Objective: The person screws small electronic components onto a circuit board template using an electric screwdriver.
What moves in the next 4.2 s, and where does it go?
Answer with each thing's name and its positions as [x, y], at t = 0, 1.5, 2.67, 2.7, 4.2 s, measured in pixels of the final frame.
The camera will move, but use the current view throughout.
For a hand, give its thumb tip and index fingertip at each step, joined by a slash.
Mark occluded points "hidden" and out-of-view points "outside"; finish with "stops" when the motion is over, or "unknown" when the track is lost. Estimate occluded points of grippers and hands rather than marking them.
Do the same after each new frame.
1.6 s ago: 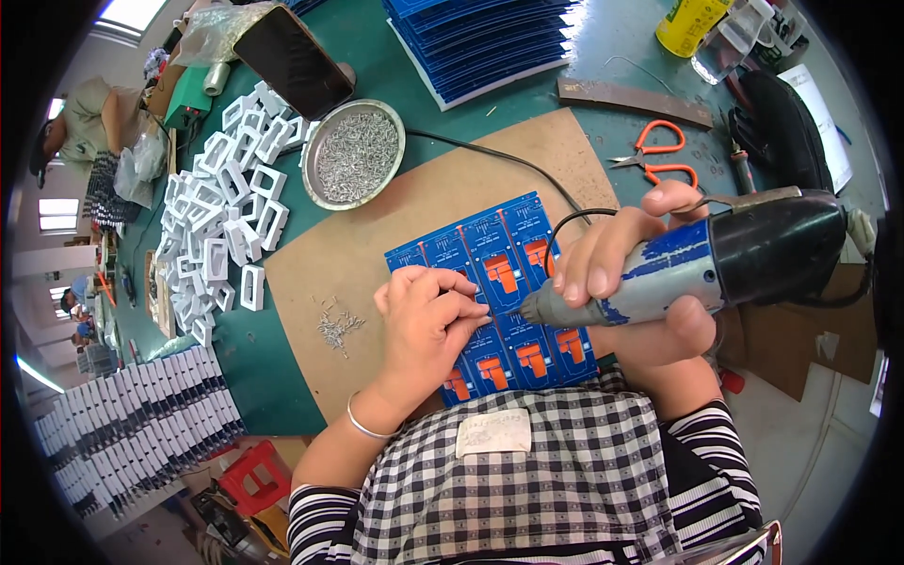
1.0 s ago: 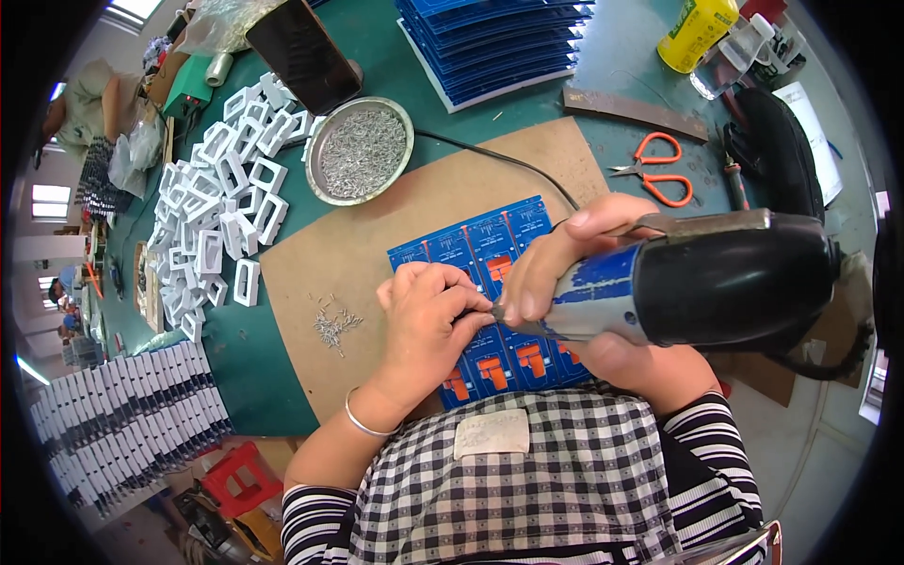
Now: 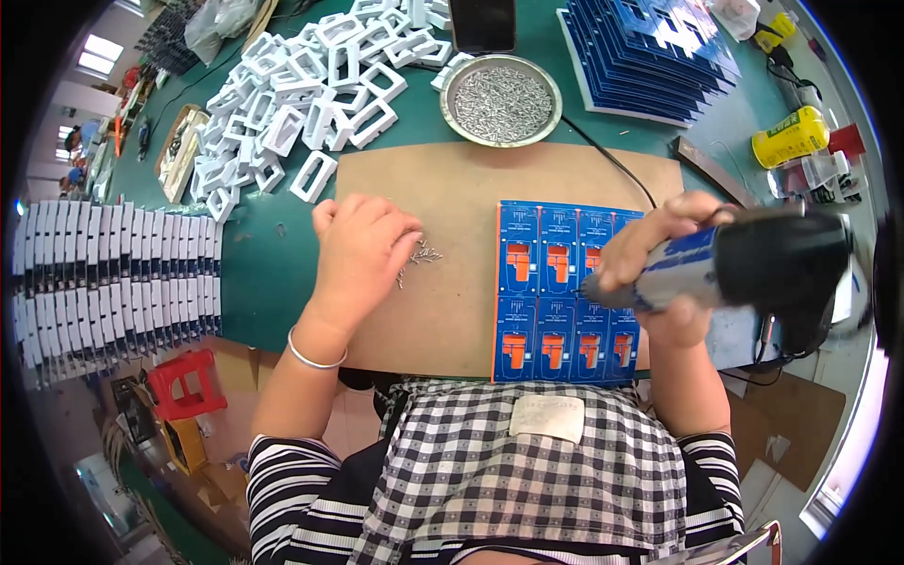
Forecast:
blue, grey and black electric screwdriver: [713, 264] [776, 327] [721, 258] [722, 254] [776, 341]
left hand: [407, 230]/[408, 225] [555, 298]/[567, 286] [398, 219]/[403, 210] [395, 227]/[402, 218] [586, 299]/[593, 291]
right hand: [686, 315]/[665, 194] [748, 361]/[763, 247] [666, 298]/[672, 195] [684, 290]/[681, 189] [726, 373]/[769, 272]

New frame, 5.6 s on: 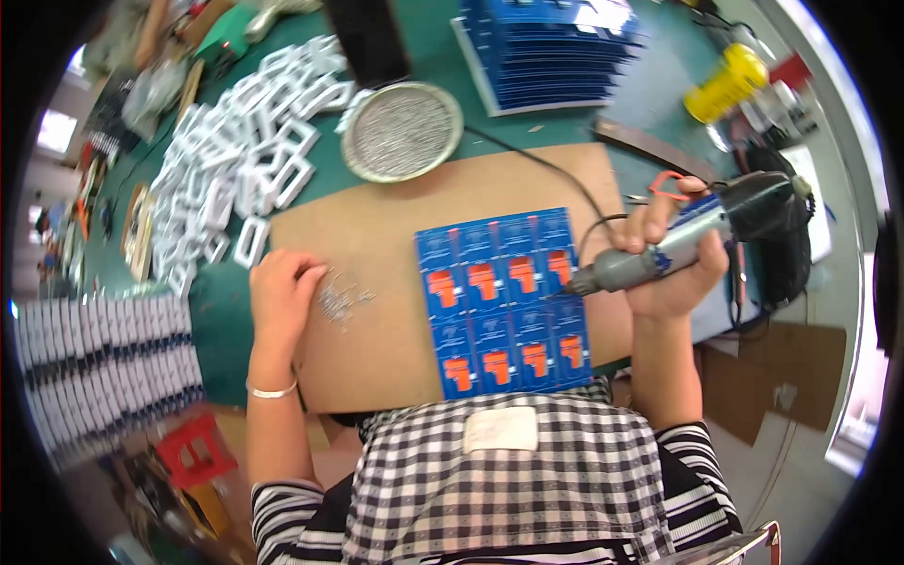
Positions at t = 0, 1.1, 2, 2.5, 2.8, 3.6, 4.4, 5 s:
blue, grey and black electric screwdriver: [692, 233] [740, 312] [693, 293] [705, 293] [682, 223] [766, 296] [756, 307] [718, 299]
left hand: [318, 272]/[311, 269] [540, 304]/[538, 293] [374, 232]/[377, 228] [334, 270]/[334, 265] [325, 271]/[324, 270] [559, 299]/[568, 290] [555, 313]/[574, 294] [403, 345]/[397, 316]
right hand: [724, 239]/[685, 177] [701, 364]/[701, 246] [623, 340]/[638, 224] [710, 365]/[690, 213] [717, 208]/[676, 163] [767, 316]/[743, 224] [703, 346]/[711, 222] [606, 350]/[644, 229]

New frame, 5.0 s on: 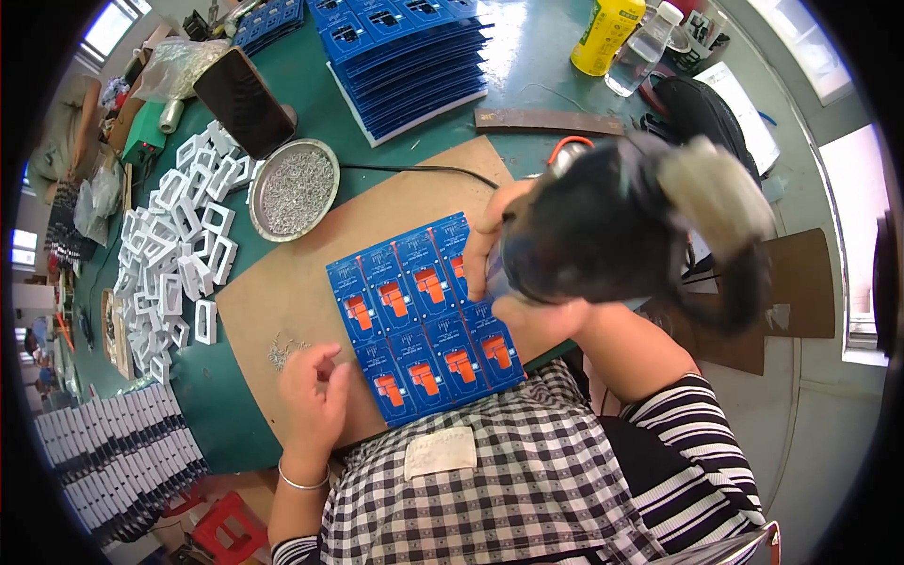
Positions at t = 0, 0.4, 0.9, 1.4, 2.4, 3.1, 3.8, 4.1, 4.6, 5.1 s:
blue, grey and black electric screwdriver: [586, 233] [567, 178] [567, 319] [536, 324] [460, 383] [397, 407] [390, 281] [466, 307] [536, 289] [558, 288]
left hand: [348, 374]/[333, 349] [417, 392]/[387, 351] [282, 314]/[280, 313] [316, 358]/[314, 357] [391, 373]/[385, 365] [397, 373]/[386, 363] [315, 336]/[313, 329] [310, 335]/[311, 331] [320, 357]/[320, 349] [408, 366]/[405, 358]
right hand: [482, 321]/[479, 199] [599, 130]/[548, 114] [601, 331]/[523, 228] [555, 346]/[483, 247] [449, 437]/[405, 296] [387, 451]/[336, 355] [387, 305]/[358, 229] [490, 334]/[415, 222] [569, 317]/[492, 221] [585, 321]/[513, 225]

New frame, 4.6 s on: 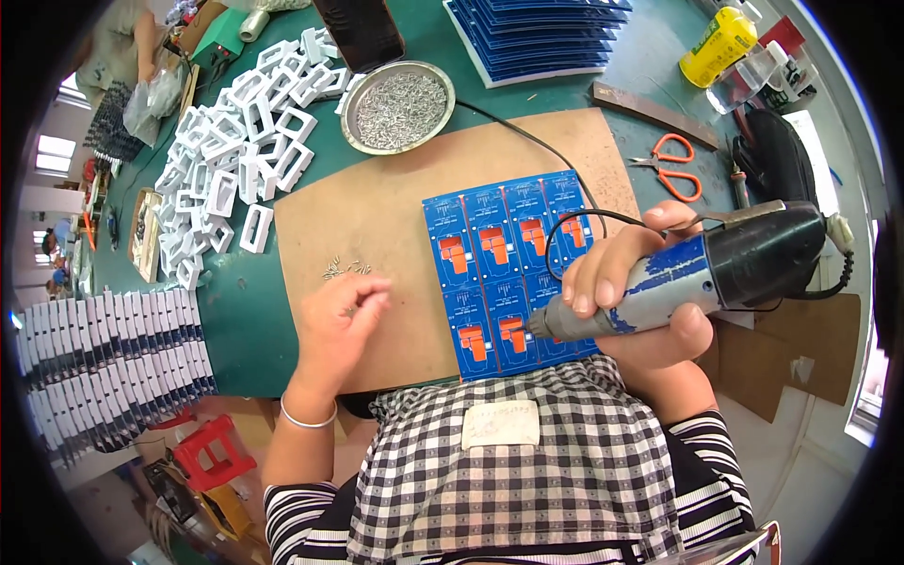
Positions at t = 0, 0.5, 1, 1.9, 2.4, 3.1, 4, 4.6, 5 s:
blue, grey and black electric screwdriver: [681, 275] [694, 282] [693, 281] [661, 328] [626, 357] [631, 217] [625, 315] [566, 307] [611, 219]
left hand: [381, 297]/[383, 287] [476, 327]/[479, 318] [474, 329]/[485, 315] [481, 332]/[491, 320] [486, 323]/[492, 313] [474, 325]/[474, 316] [485, 327]/[484, 313] [433, 301]/[432, 290] [371, 272]/[370, 267]
right hand: [710, 312]/[646, 193] [713, 321]/[660, 205] [693, 324]/[648, 204] [595, 413]/[586, 244] [534, 426]/[547, 285] [659, 225]/[590, 147] [570, 416]/[546, 248] [476, 384]/[481, 271] [634, 229]/[579, 162]

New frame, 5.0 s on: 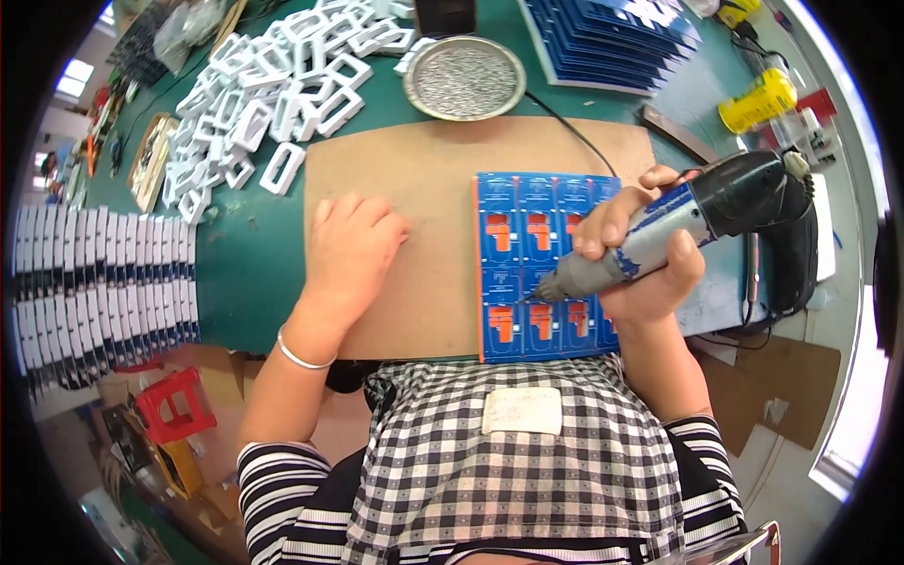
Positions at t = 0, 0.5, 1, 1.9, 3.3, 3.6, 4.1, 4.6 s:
blue, grey and black electric screwdriver: [667, 226] [749, 280] [751, 284] [745, 278] [747, 296] [719, 315] [703, 277] [775, 297]
left hand: [400, 237]/[401, 231] [503, 291]/[506, 284] [522, 305]/[534, 294] [527, 310]/[537, 299] [542, 310]/[540, 296] [537, 300]/[536, 290] [500, 280]/[507, 267] [561, 306]/[565, 295]
right hand: [690, 237]/[644, 170] [779, 311]/[753, 218] [762, 319]/[740, 228] [748, 301]/[719, 217] [706, 350]/[697, 230] [618, 363]/[656, 256] [593, 321]/[609, 207] [754, 329]/[739, 222]

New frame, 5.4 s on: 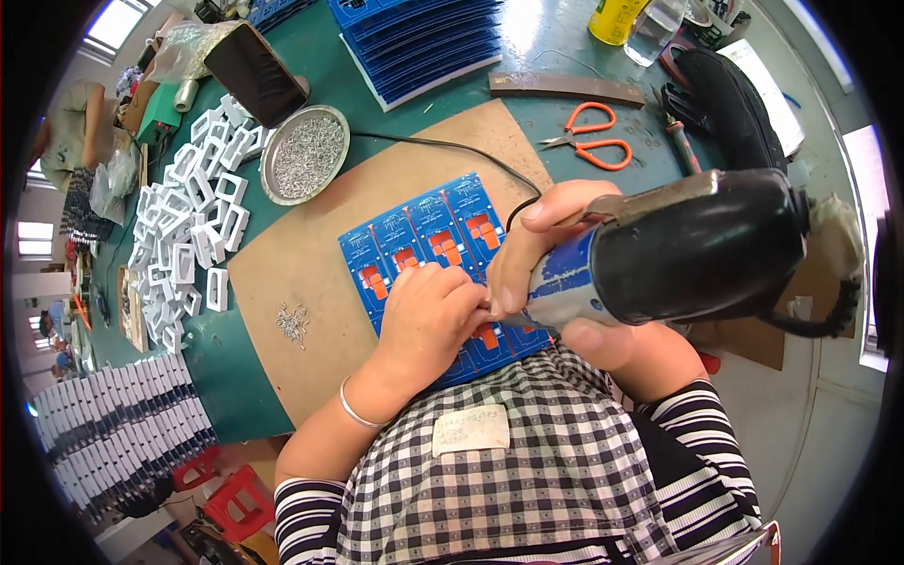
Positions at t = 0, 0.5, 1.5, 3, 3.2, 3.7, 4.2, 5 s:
blue, grey and black electric screwdriver: [643, 261] [564, 282] [615, 199] [692, 226] [681, 254] [636, 266] [564, 276] [669, 187]
left hand: [482, 313]/[479, 299] [455, 309]/[452, 293] [298, 309]/[296, 305] [483, 317]/[486, 305] [492, 311]/[488, 300] [490, 309]/[488, 297] [370, 283]/[364, 275] [286, 309]/[285, 302]
right hand: [544, 351]/[526, 198] [496, 364]/[483, 240] [604, 249]/[541, 156] [694, 270]/[628, 160] [602, 319]/[585, 188] [539, 350]/[523, 208] [505, 355]/[496, 216] [701, 185]/[645, 124]

